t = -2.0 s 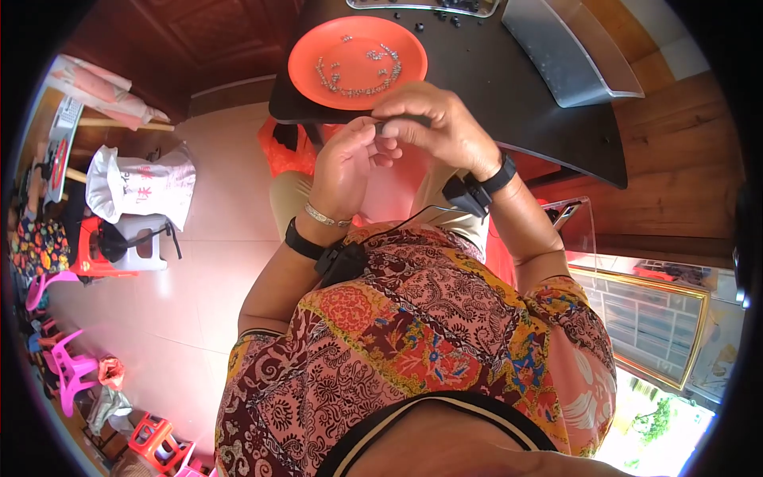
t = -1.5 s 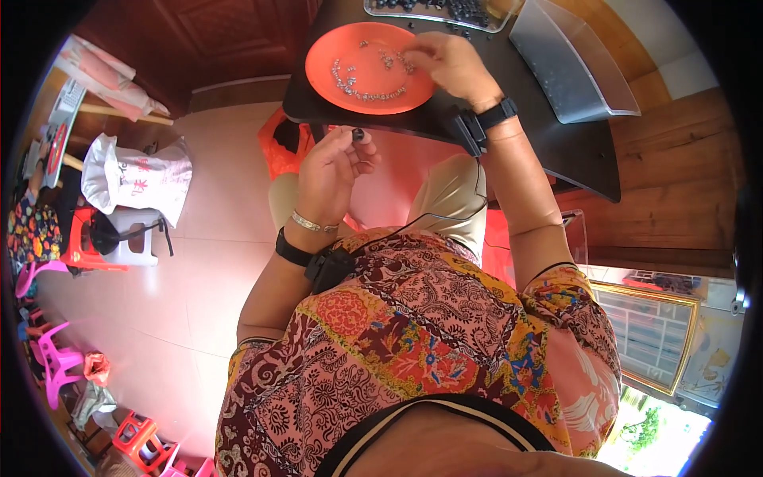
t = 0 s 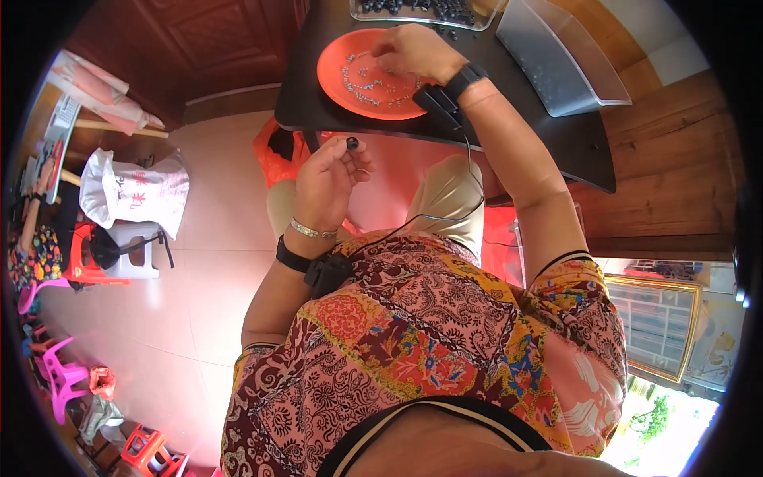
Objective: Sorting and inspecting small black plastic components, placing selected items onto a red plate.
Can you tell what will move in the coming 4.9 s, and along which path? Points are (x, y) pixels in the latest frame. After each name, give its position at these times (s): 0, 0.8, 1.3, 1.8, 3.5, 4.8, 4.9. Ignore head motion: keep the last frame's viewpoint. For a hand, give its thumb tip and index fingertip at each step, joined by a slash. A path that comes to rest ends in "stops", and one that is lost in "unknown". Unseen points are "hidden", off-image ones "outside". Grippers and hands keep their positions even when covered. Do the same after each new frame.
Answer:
small black plastic housing: (352, 143) (377, 115) (381, 121) (385, 128) (396, 133) (402, 135) (403, 134)
small black plastic cap: hidden hidden hidden hidden (423, 104) (405, 131) (406, 132)
left hand: (339, 143)/(356, 148) (358, 115)/(381, 118) (382, 126)/(402, 121) (368, 126)/(384, 133) (379, 130)/(400, 138) (389, 128)/(412, 128) (387, 128)/(411, 124)
right hand: (383, 57)/(382, 47) (407, 79)/(399, 75) (404, 138)/(401, 127) (453, 30)/(454, 25) (432, 104)/(417, 98) (413, 148)/(406, 125) (411, 149)/(407, 126)

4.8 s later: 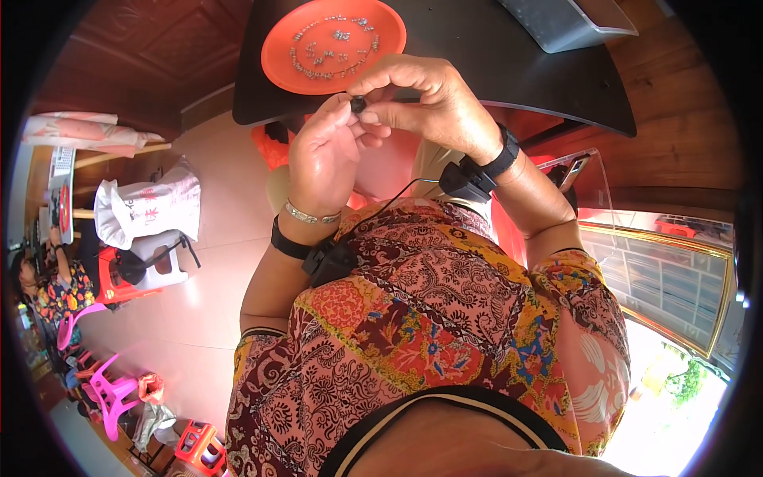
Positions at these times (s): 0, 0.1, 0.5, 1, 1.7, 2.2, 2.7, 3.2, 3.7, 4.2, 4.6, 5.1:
small black plastic housing: hidden hidden hidden hidden hidden hidden (395, 1) (370, 100) (366, 107) (339, 110) (334, 113) (340, 110)
left hand: (341, 102)/(370, 94) (339, 102)/(369, 91) (341, 105)/(365, 99) (341, 102)/(369, 94) (328, 107)/(354, 109) (320, 115)/(345, 117) (330, 110)/(356, 111) (354, 98)/(379, 89) (349, 110)/(372, 102) (324, 113)/(344, 112) (319, 116)/(340, 116) (327, 109)/(353, 102)
right hand: (371, 117)/(355, 95) (369, 119)/(356, 95) (363, 121)/(358, 94) (366, 117)/(364, 96) outside outside (399, 12)/outside (380, 109)/(360, 76) (376, 116)/(365, 101) (360, 47)/(351, 41) (351, 53)/(344, 49) (345, 106)/(341, 101)

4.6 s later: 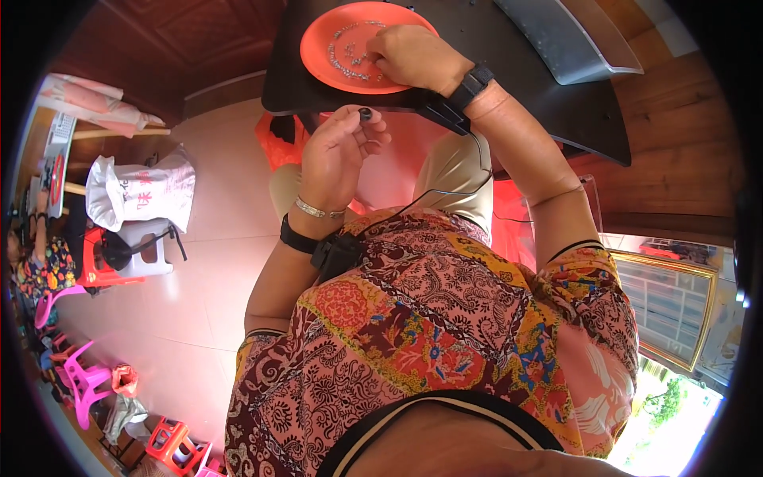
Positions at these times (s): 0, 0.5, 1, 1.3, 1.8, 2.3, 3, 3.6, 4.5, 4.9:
small black plastic housing: (365, 114) (372, 112) (367, 113) (364, 117) (371, 116) (394, 95) (398, 113) (399, 113) (397, 114) hidden
small black plastic cap: hidden hidden hidden hidden hidden (402, 84) (415, 95) (410, 103) (400, 112) hidden
left hand: (351, 115)/(371, 118) (360, 109)/(385, 107) (352, 116)/(371, 117) (345, 118)/(364, 120) (357, 113)/(376, 119) (375, 92)/(401, 94) (380, 108)/(404, 113) (380, 109)/(406, 117) (379, 112)/(399, 112) (383, 109)/(408, 108)
right hand: (382, 60)/(375, 55) (380, 109)/(377, 104) (421, 15)/(422, 12) outside outside (415, 78)/(403, 71) (424, 104)/(413, 94) (421, 102)/(404, 97) (399, 124)/(408, 105) (399, 127)/(408, 105)

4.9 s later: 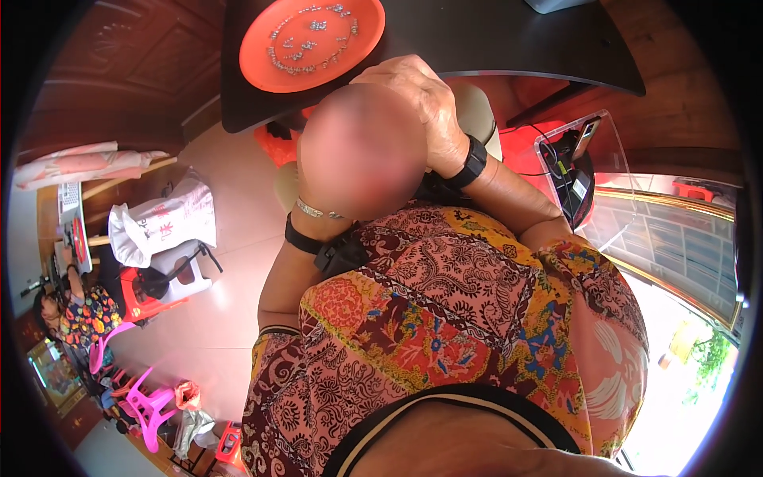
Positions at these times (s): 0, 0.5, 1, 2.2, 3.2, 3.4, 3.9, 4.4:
red plastic plate: (311, 39) (311, 39) (311, 39) (280, 55) stops
small black plastic housing: hidden hidden hidden outside (348, 96) (346, 99) (333, 108) (321, 116)
left hand: (338, 96)/(366, 86) (338, 101)/(359, 90) (324, 103)/(351, 92) (230, 132)/(250, 112) (332, 95)/(351, 92) (331, 99)/(349, 94) (330, 106)/(350, 96) (306, 121)/(329, 112)
right hand: (361, 109)/(359, 85) (361, 112)/(357, 92) outside outside (357, 106)/(347, 90) (357, 107)/(346, 90) (355, 108)/(344, 89) (327, 84)/(313, 73)

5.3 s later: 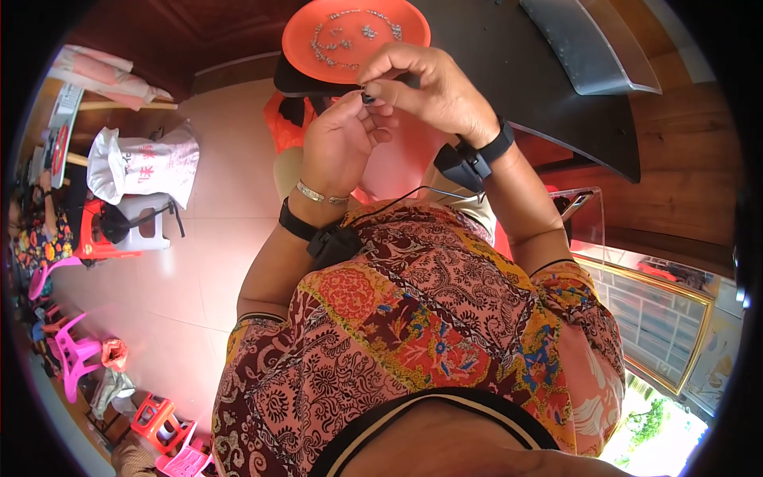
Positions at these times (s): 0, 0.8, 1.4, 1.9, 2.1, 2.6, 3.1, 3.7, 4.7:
small black plastic housing: (367, 97) (368, 115) (355, 115) (386, 93) (415, 73) (432, 79) (436, 90) (434, 92) (427, 93)
small black plastic cap: hidden hidden hidden outside (452, 33) (445, 71) (442, 81) (436, 88) (430, 91)
left hand: (353, 95)/(379, 95) (356, 108)/(375, 107) (344, 114)/(363, 118) (374, 90)/(394, 99) (397, 70)/(422, 80) (412, 71)/(440, 84) (415, 78)/(440, 96) (412, 82)/(438, 95) (406, 84)/(428, 90)
right hand: (374, 89)/(369, 88) (389, 113)/(389, 102) outside outside (467, 23)/(449, 33) (462, 62)/(431, 70) (452, 78)/(428, 79) (447, 80)/(430, 78) (425, 107)/(428, 83)

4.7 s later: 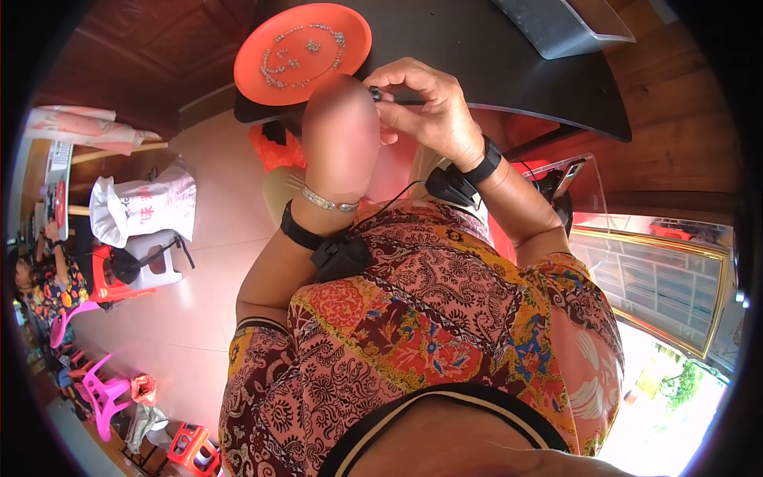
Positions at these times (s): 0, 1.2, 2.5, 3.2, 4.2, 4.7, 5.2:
small black plastic housing: (374, 94) outside hidden hidden hidden hidden hidden
small black plastic cap: (377, 92) outside hidden hidden hidden hidden hidden
small black plastic housing: hidden hidden (364, 91) (346, 103) (312, 121) (301, 121) (317, 120)
left hand: (352, 91)/(376, 91) (348, 98)/(376, 97) (343, 90)/(366, 88) (328, 101)/(350, 103) (298, 124)/(318, 124) (288, 123)/(307, 123) (305, 116)/(332, 103)
right hand: (376, 109)/(372, 84) outside (380, 97)/(375, 80) (356, 115)/(349, 94) (322, 94)/(314, 82) (316, 70)/(308, 63) (319, 114)/(313, 109)

